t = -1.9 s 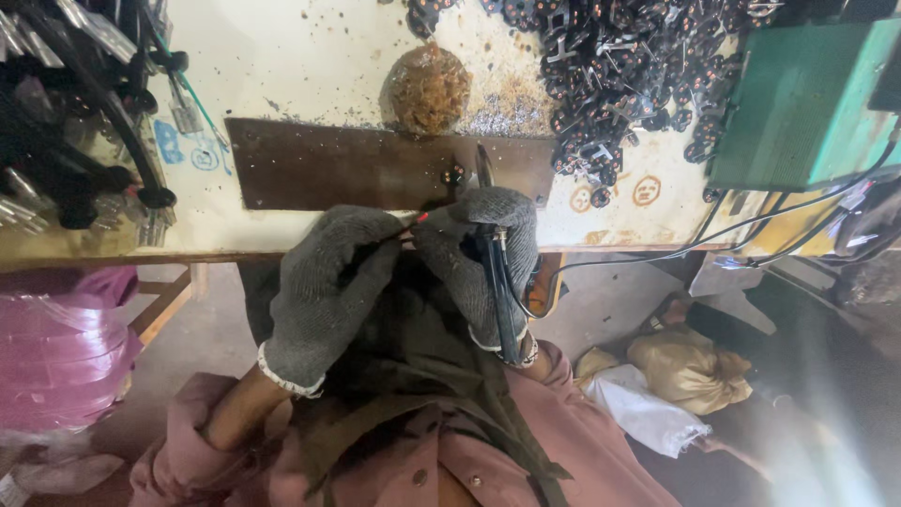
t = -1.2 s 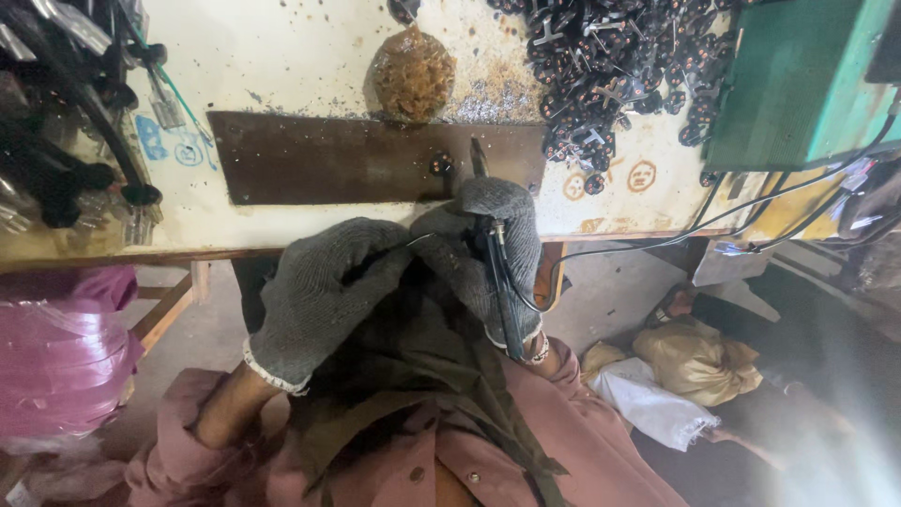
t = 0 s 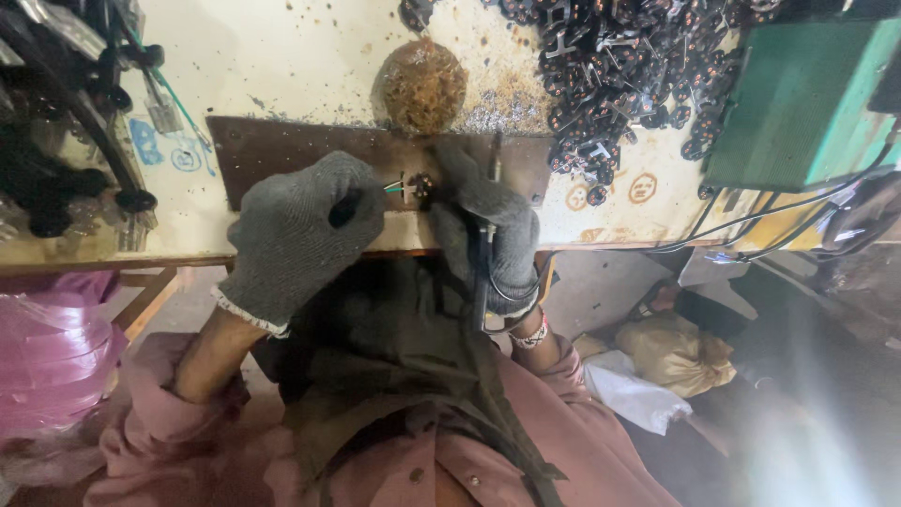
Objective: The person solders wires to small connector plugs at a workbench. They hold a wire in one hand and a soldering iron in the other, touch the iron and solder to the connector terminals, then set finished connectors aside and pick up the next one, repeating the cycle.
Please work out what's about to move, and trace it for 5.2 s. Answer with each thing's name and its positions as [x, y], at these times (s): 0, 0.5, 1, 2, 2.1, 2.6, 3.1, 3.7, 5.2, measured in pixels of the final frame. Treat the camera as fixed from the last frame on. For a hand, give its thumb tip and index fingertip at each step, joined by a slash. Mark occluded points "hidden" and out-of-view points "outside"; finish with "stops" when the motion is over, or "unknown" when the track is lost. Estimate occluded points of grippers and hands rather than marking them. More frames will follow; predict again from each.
soldering iron with blue handle: [487, 237] [483, 275] [471, 277] [464, 281] [476, 268] [472, 270] [498, 244] [531, 259] [504, 250]
black cable with red and green wires: [369, 194] [392, 208] [396, 210] [403, 215] [403, 211] [403, 211] [399, 202] [410, 213] [404, 232]
left hand: [376, 202]/[366, 190] [398, 212]/[390, 207] [406, 220]/[396, 204] [405, 220]/[398, 209] [406, 217]/[399, 202] [404, 214]/[398, 205] [406, 201]/[391, 205] [409, 211]/[405, 213] [405, 243]/[402, 227]
right hand: [423, 213]/[439, 196] [460, 265]/[463, 238] [443, 257]/[457, 245] [441, 263]/[454, 249] [442, 257]/[453, 242] [437, 257]/[450, 237] [479, 233]/[480, 221] [491, 239]/[511, 222] [430, 237]/[438, 217]

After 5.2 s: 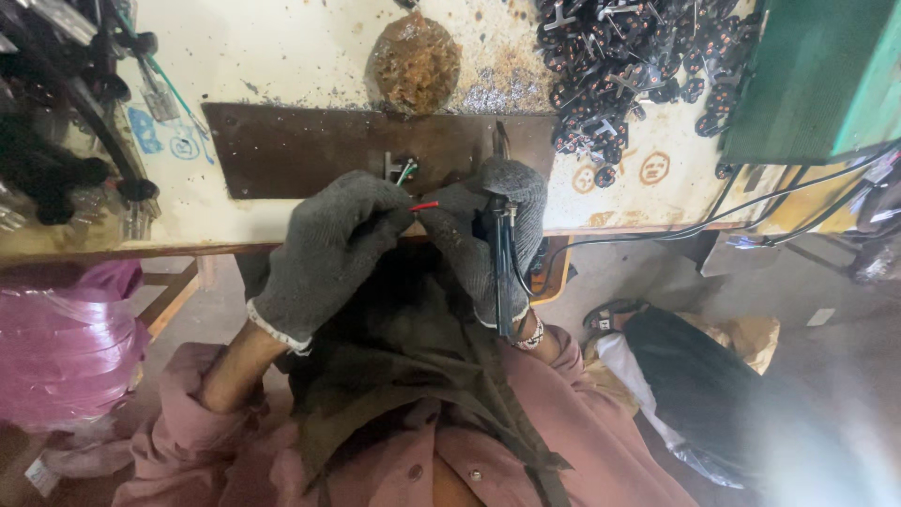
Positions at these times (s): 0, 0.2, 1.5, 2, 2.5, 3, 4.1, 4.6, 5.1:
soldering iron with blue handle: [504, 228] [499, 234] [518, 222] [468, 227] [468, 222] [477, 214] [482, 257] [494, 251] [486, 252]
black cable with red and green wires: [400, 210] [391, 193] [359, 77] [406, 211] [407, 182] [408, 182] stops
small black connector plug: [404, 168] [392, 159] [350, 26] [416, 173] stops
left hand: [399, 220]/[396, 204] [386, 208]/[381, 198] [363, 74]/[355, 73] [392, 221]/[394, 202] [395, 198]/[389, 192] [401, 185]/[395, 178] [412, 198]/[405, 185] stops
right hand: [428, 216]/[436, 196] [434, 229]/[439, 207] [456, 190]/[459, 170] [429, 212]/[440, 188] [418, 207]/[443, 177] [422, 204]/[447, 171] [453, 248]/[457, 226] [459, 232]/[460, 216] [463, 241]/[458, 234]

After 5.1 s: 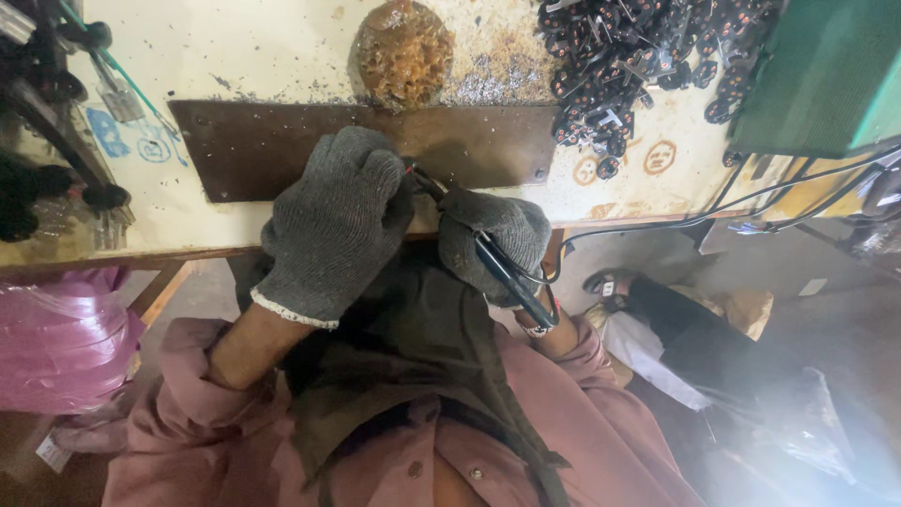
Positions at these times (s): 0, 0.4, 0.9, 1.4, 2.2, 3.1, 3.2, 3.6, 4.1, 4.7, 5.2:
soldering iron with blue handle: [480, 239] [478, 248] [597, 260] [567, 96] [514, 178] [509, 217] [466, 207] [539, 196] [522, 195] [488, 267] [521, 225]
black cable with red and green wires: [403, 175] [403, 175] [388, 172] [363, 173] [365, 169] [419, 188] [411, 188] [359, 189] hidden hidden hidden
small black connector plug: [408, 170] [408, 171] [393, 165] [371, 167] [374, 163] [430, 178] [428, 176] [419, 168] hidden hidden hidden
black cable with red and green wires: hidden hidden hidden hidden hidden hidden hidden hidden hidden [365, 151] [392, 218]
left hand: [400, 186]/[391, 177] [401, 188]/[393, 171] [385, 180]/[375, 176] [366, 178]/[358, 171] [359, 172]/[353, 177] [419, 191]/[409, 180] [417, 202]/[406, 182] [325, 225]/[310, 206] [211, 40]/outside [432, 217]/[421, 139] [377, 233]/[370, 225]
right hand: [456, 228]/[451, 220] [459, 222]/[455, 225] [548, 239]/[551, 235] [550, 51]/[575, 15] [473, 158]/[490, 127] [462, 184]/[486, 165] [447, 182]/[468, 161] [496, 157]/[523, 151] [484, 156]/[492, 167] [475, 239]/[498, 199] [460, 206]/[476, 192]

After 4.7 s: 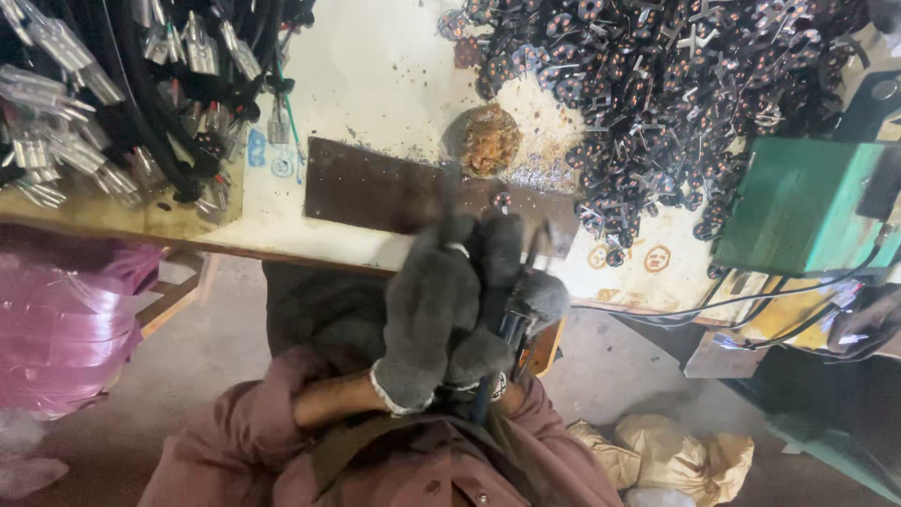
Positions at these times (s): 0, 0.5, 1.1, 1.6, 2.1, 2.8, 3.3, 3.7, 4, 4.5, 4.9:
soldering iron with blue handle: [515, 321] [543, 296] [517, 294] [511, 345] [484, 321] [516, 296] [543, 309] [520, 281] [503, 261] [511, 267] [509, 267]
small black connector plug: [501, 201] [501, 201] [501, 201] [501, 201] [501, 201] [501, 201] [501, 201] [501, 201] [478, 210] [464, 224] [457, 223]
black cable with red and green wires: [450, 204] [440, 268] [431, 263] [445, 280] [434, 273] [432, 274] [433, 247] [439, 187] [398, 230] [404, 231] [407, 234]
left hand: [491, 261]/[491, 204] [425, 278]/[419, 271] [425, 272]/[424, 251] [437, 291]/[444, 271] [425, 291]/[430, 273] [436, 303]/[438, 282] [448, 257]/[432, 241] [457, 188]/[441, 183] [396, 233]/[390, 229] [413, 237]/[402, 229] [409, 234]/[405, 227]
right hand: [510, 294]/[530, 267] [495, 271]/[508, 262] [449, 275]/[465, 269] [451, 313]/[462, 300] [433, 303]/[461, 272] [457, 294]/[483, 269] [498, 260]/[534, 257] [476, 240]/[504, 225] [457, 233]/[480, 207] [469, 245]/[499, 228] [456, 243]/[500, 223]

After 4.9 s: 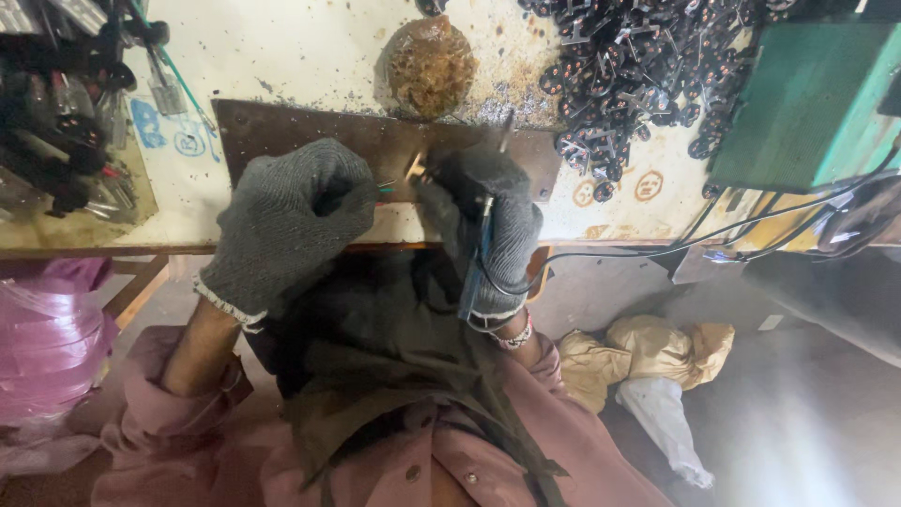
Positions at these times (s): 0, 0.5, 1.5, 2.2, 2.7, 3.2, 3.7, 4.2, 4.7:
soldering iron with blue handle: [486, 214] [524, 252] [472, 260] [475, 256] [470, 254] [497, 237] [575, 268] [474, 221] [487, 258]
black cable with red and green wires: [363, 193] [385, 193] [402, 198] [404, 188] [403, 185] [403, 184] [403, 192] [403, 188] [417, 227]
left hand: [367, 193]/[360, 186] [403, 200]/[391, 196] [417, 206]/[409, 179] [409, 199]/[404, 177] [410, 200]/[401, 187] [410, 202]/[407, 179] [411, 195]/[400, 195] [415, 200]/[390, 196] [418, 176]/[402, 184]
right hand: [424, 192]/[470, 165] [511, 215]/[507, 211] [442, 241]/[454, 228] [444, 247]/[451, 224] [439, 239]/[450, 215] [483, 220]/[489, 194] [523, 230]/[509, 234] [439, 210]/[463, 176] [425, 245]/[441, 226]

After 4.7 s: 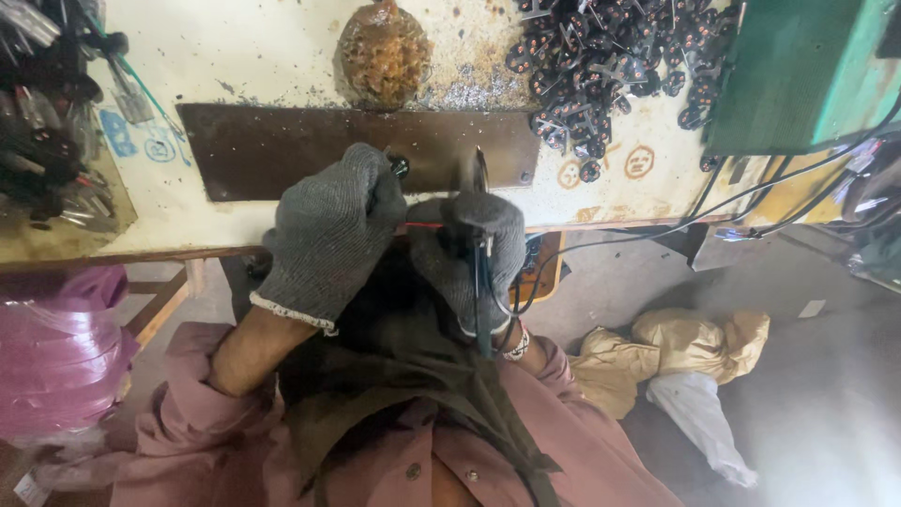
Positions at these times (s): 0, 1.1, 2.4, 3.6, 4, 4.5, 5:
soldering iron with blue handle: [480, 251] [487, 222] [452, 229] [458, 217] [461, 255] [463, 252] [452, 257]
black cable with red and green wires: [403, 223] [390, 197] [391, 200] [385, 183] [383, 180] [390, 183] [390, 189]
left hand: [395, 170]/[379, 178] [387, 210]/[380, 191] [367, 213]/[371, 195] [381, 194]/[373, 181] [380, 191]/[371, 187] [386, 193]/[379, 187] [394, 203]/[382, 183]
right hand: [417, 242]/[430, 221] [432, 206]/[427, 194] [419, 203]/[420, 182] [412, 201]/[419, 163] [428, 244]/[435, 225] stops

